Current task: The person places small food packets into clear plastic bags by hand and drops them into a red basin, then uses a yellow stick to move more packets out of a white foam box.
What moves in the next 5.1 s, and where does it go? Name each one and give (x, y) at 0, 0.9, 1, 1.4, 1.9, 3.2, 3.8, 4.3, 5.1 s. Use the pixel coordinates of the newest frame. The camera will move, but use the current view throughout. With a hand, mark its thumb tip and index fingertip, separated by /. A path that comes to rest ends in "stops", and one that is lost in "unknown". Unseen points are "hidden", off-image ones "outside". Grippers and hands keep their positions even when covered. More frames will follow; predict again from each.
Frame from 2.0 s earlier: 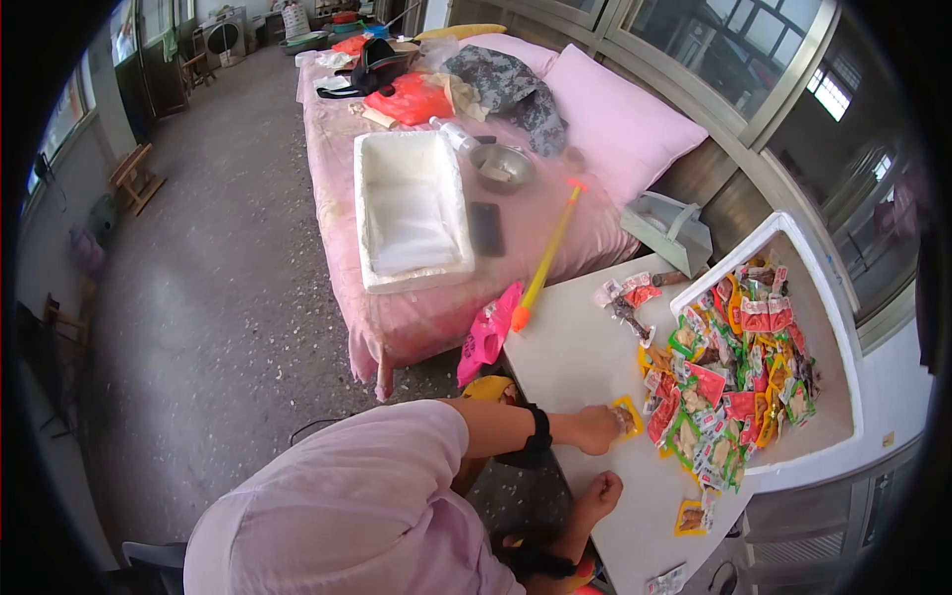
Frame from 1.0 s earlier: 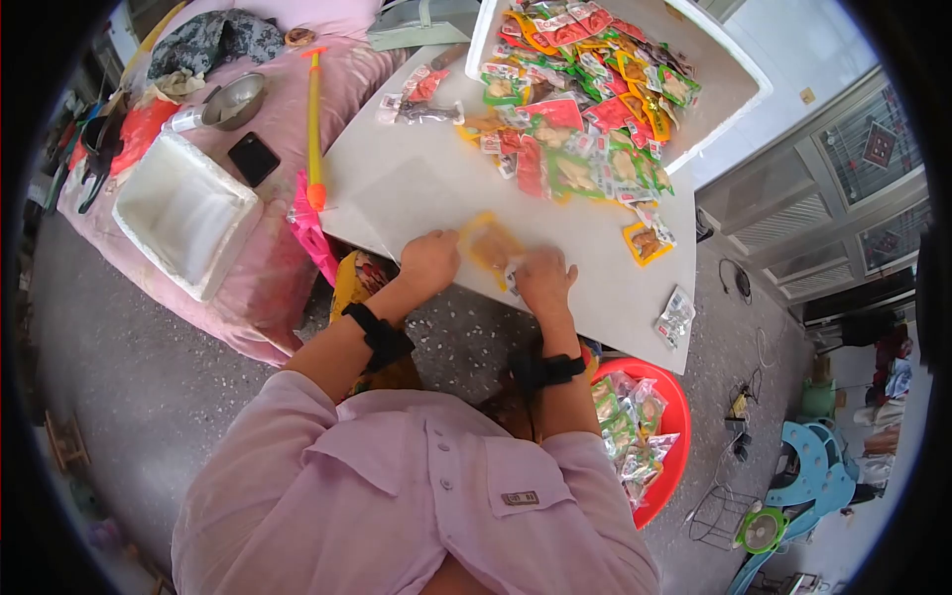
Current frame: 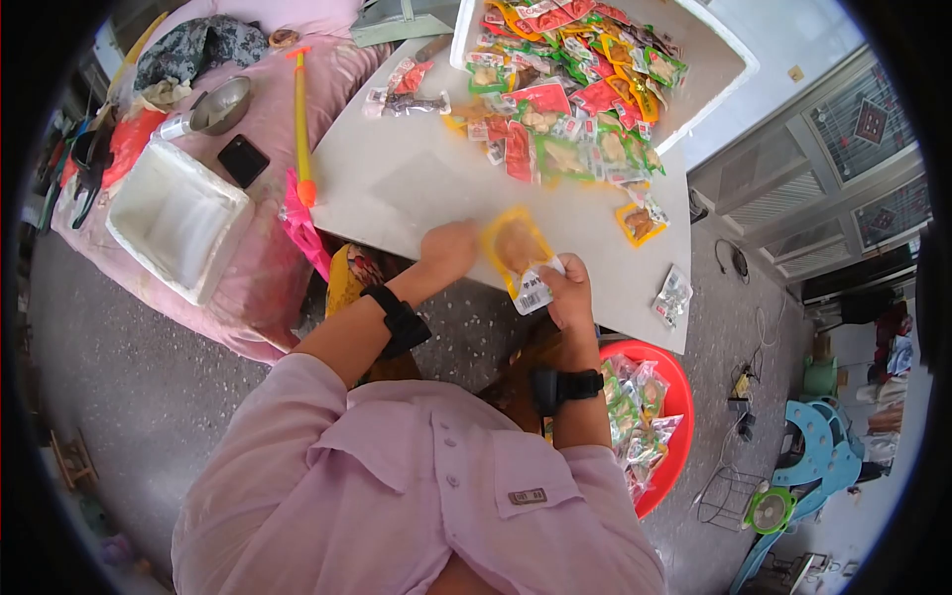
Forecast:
yellow food packet: (521, 259) (495, 260) (483, 248) (487, 261) (461, 215) (468, 205) stops
yellow food packet: (641, 220) (641, 220) (641, 220) (641, 220) (641, 220) (637, 214) (599, 226) (588, 248) (499, 264)
clear plastic bag: (427, 193) (440, 200) (441, 191) (445, 201) (452, 209) (445, 200) (437, 202) (434, 206) (439, 216)
left hand: (473, 239)/(468, 235) (481, 240)/(481, 240) (488, 240)/(487, 236) (490, 255)/(490, 243) (489, 261)/(488, 257) (478, 262)/(476, 260) (478, 259)/(476, 257) (474, 260)/(469, 259) (504, 262)/(498, 260)
right hand: (541, 269)/(546, 266) (507, 251)/(505, 246) (506, 248)/(508, 243) (513, 271)/(516, 267) (507, 247)/(513, 239) (606, 231)/(626, 228) (613, 226)/(634, 226) (607, 264)/(608, 252) (518, 264)/(516, 253)

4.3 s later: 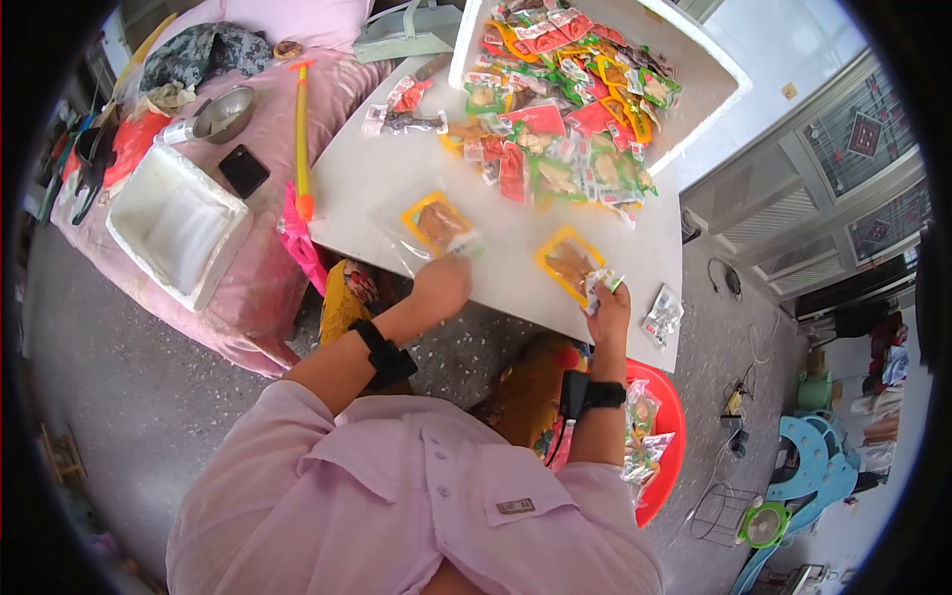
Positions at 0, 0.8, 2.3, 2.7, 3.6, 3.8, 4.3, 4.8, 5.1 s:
yellow food packet: (579, 268) (490, 284) (447, 249) stops
yellow food packet: hidden (459, 143) (472, 119) (486, 122) (555, 291) (535, 297) (552, 316) (520, 317) (517, 299)
clear plastic bag: (428, 225) (433, 235) (453, 245) (453, 245) (453, 245) (453, 245) (452, 241) stops
left hand: (467, 279)/(462, 277) (495, 281)/(489, 279) (484, 172)/(494, 164) (489, 151)/(490, 144) (527, 302)/(534, 288) (522, 354)/(533, 341) (478, 309)/(484, 286) (474, 285)/(470, 283) (478, 286)/(475, 282)
right hand: (597, 284)/(598, 273) (510, 283)/(508, 273) (535, 286)/(538, 280) (534, 288)/(537, 281) (584, 286)/(546, 279) (556, 312)/(532, 302) (566, 332)/(559, 321) (538, 326)/(530, 314) (528, 305)/(521, 294)

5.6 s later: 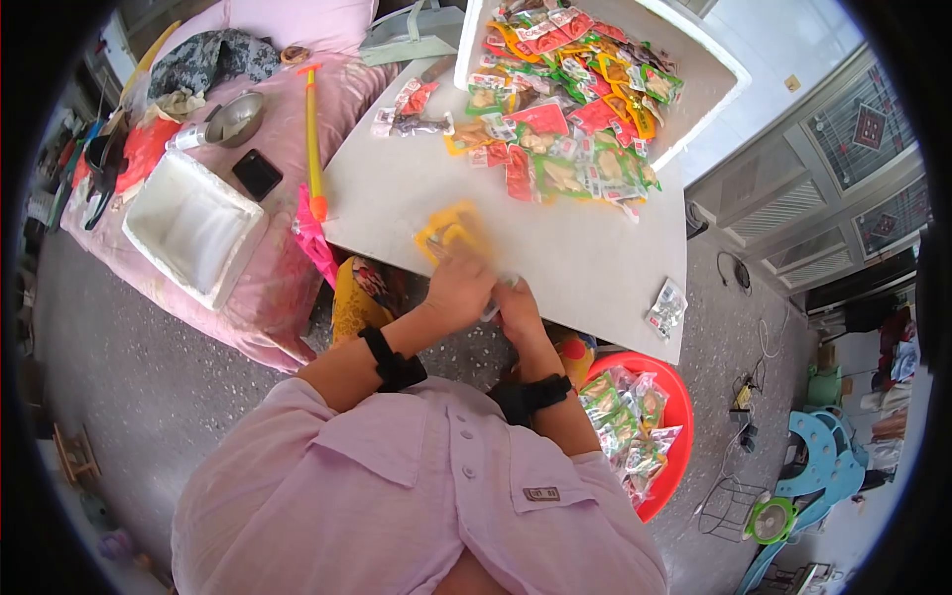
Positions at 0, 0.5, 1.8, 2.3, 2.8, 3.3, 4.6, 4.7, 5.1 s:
yellow food packet: (479, 265) (466, 244) hidden hidden hidden hidden hidden hidden hidden
clear plastic bag: (452, 237) (457, 240) (477, 248) (498, 310) (542, 386) (662, 440) hidden hidden hidden
left hand: (487, 289)/(485, 283) (480, 296)/(479, 288) (462, 256)/(465, 249) (477, 266)/(480, 261) (507, 342)/(511, 339) (443, 340)/(441, 342) (428, 336)/(428, 335) (426, 329)/(426, 329) (303, 247)/(299, 240)
right hand: (493, 281)/(489, 277) (491, 282)/(491, 272) (516, 278)/(518, 266) (566, 318)/(568, 303) (574, 397)/(578, 393) (662, 450)/(659, 452) (592, 421)/(594, 416) (595, 394)/(599, 389) (561, 358)/(566, 351)

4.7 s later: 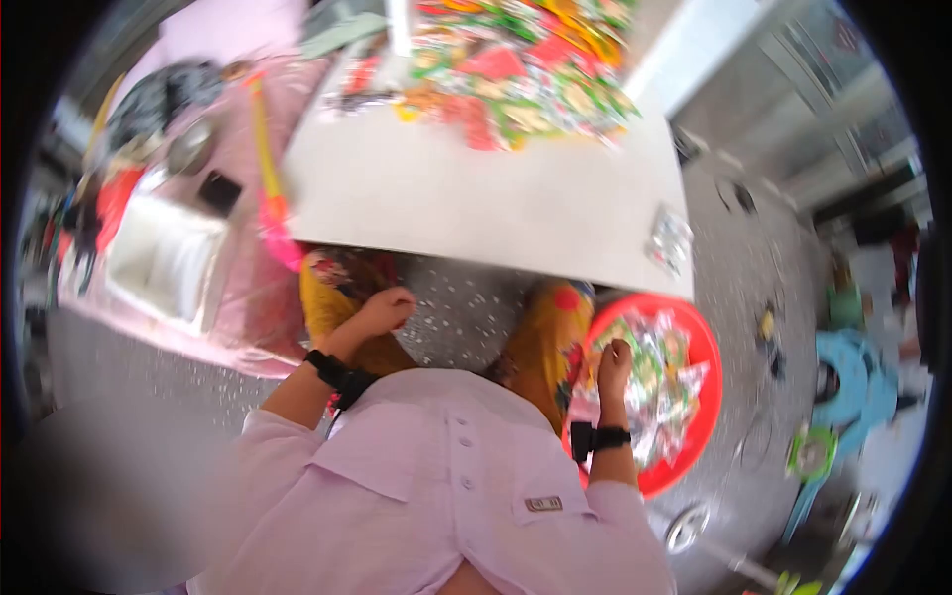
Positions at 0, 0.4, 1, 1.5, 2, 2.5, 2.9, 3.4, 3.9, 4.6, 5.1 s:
clear plastic bag: hidden hidden (178, 268) (173, 249) (322, 182) (440, 242) (435, 236) (364, 168) (344, 165) (338, 173) (366, 170)
red food packet: (478, 123) (478, 123) (478, 123) (478, 123) (478, 123) (478, 123) (478, 123) (478, 123) (478, 123) (502, 188) (484, 205)
left hand: (411, 307)/(412, 307) (261, 252)/(257, 245) (190, 274)/(190, 277) (176, 260)/(178, 263) (365, 251)/(358, 250) (468, 267)/(460, 267) (434, 233)/(433, 227) (403, 210)/(403, 204) (406, 208)/(405, 202) (406, 208)/(405, 205) (433, 210)/(431, 209)
right hand: (607, 346)/(612, 340) (561, 312)/(565, 304) (562, 311)/(566, 303) (562, 311)/(566, 304) (508, 291)/(510, 280) (477, 249)/(469, 252) (473, 227)/(462, 229) (467, 205)/(466, 199) (497, 152)/(494, 136) (533, 223)/(534, 210) (511, 218)/(524, 203)

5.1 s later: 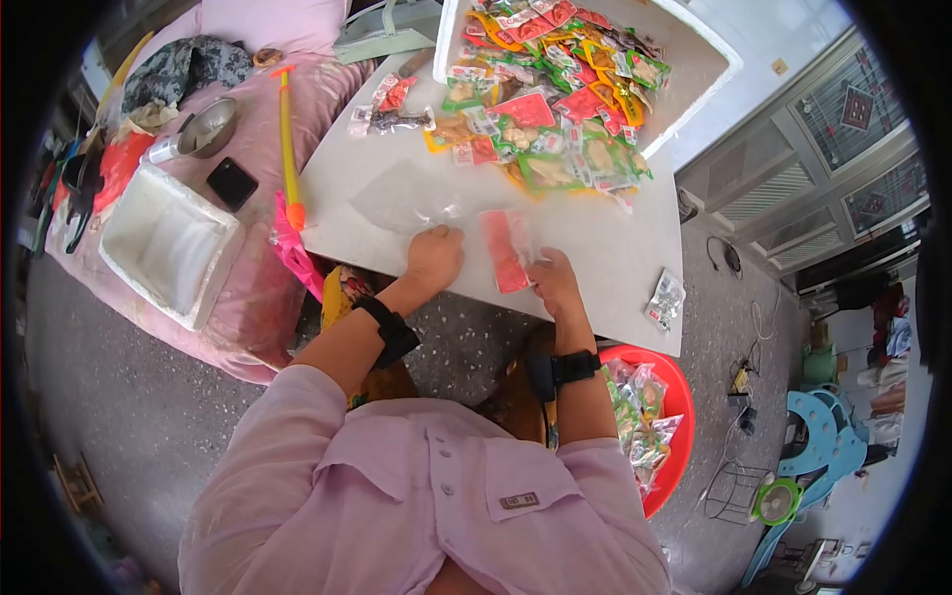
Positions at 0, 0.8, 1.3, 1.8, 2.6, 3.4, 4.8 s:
clear plastic bag: (408, 201) (423, 216) (424, 218) (443, 225) (443, 225) (427, 223) (435, 235)
red food packet: (506, 250) (496, 285) (445, 225) (463, 231) stops
red food packet: (474, 152) (474, 152) (474, 152) (478, 148) (523, 259) (534, 296) (435, 249)
left hand: (456, 247)/(454, 246) (474, 259)/(475, 254) (480, 263)/(483, 256) (461, 173)/(462, 164) (466, 221)/(480, 215) (465, 278)/(461, 265) (479, 280)/(474, 275)
right hand: (528, 266)/(540, 252) (515, 276)/(511, 267) (495, 252)/(498, 241) (521, 258)/(526, 248) (555, 256)/(528, 247) (562, 307)/(566, 298) (484, 270)/(482, 273)

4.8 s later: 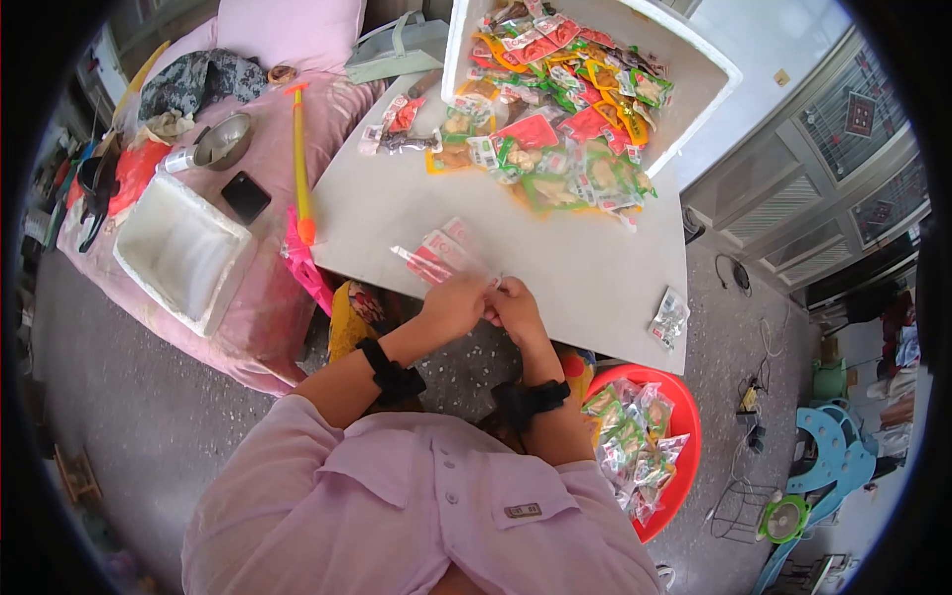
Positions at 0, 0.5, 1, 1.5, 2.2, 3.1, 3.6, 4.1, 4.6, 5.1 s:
red food packet: (528, 131) (528, 131) (531, 127) (553, 137) (529, 319) (525, 324) (504, 311) (467, 288) (444, 269) (427, 269)
left hand: (482, 297)/(476, 292) (475, 173)/(474, 168) (502, 135)/(498, 130) (516, 141)/(528, 134) (469, 321)/(473, 305) (465, 320)/(459, 310) (468, 308)/(464, 307) (462, 319)/(458, 316) (459, 324)/(455, 319) (445, 329)/(444, 320)
right hand: (487, 288)/(485, 291) (534, 291)/(538, 280) (532, 291)/(538, 280) (537, 291)/(546, 283) (561, 332)/(560, 312) (551, 340)/(556, 320) (526, 320)/(527, 299) (484, 304)/(480, 296) (472, 285)/(468, 286) (474, 297)/(470, 292)

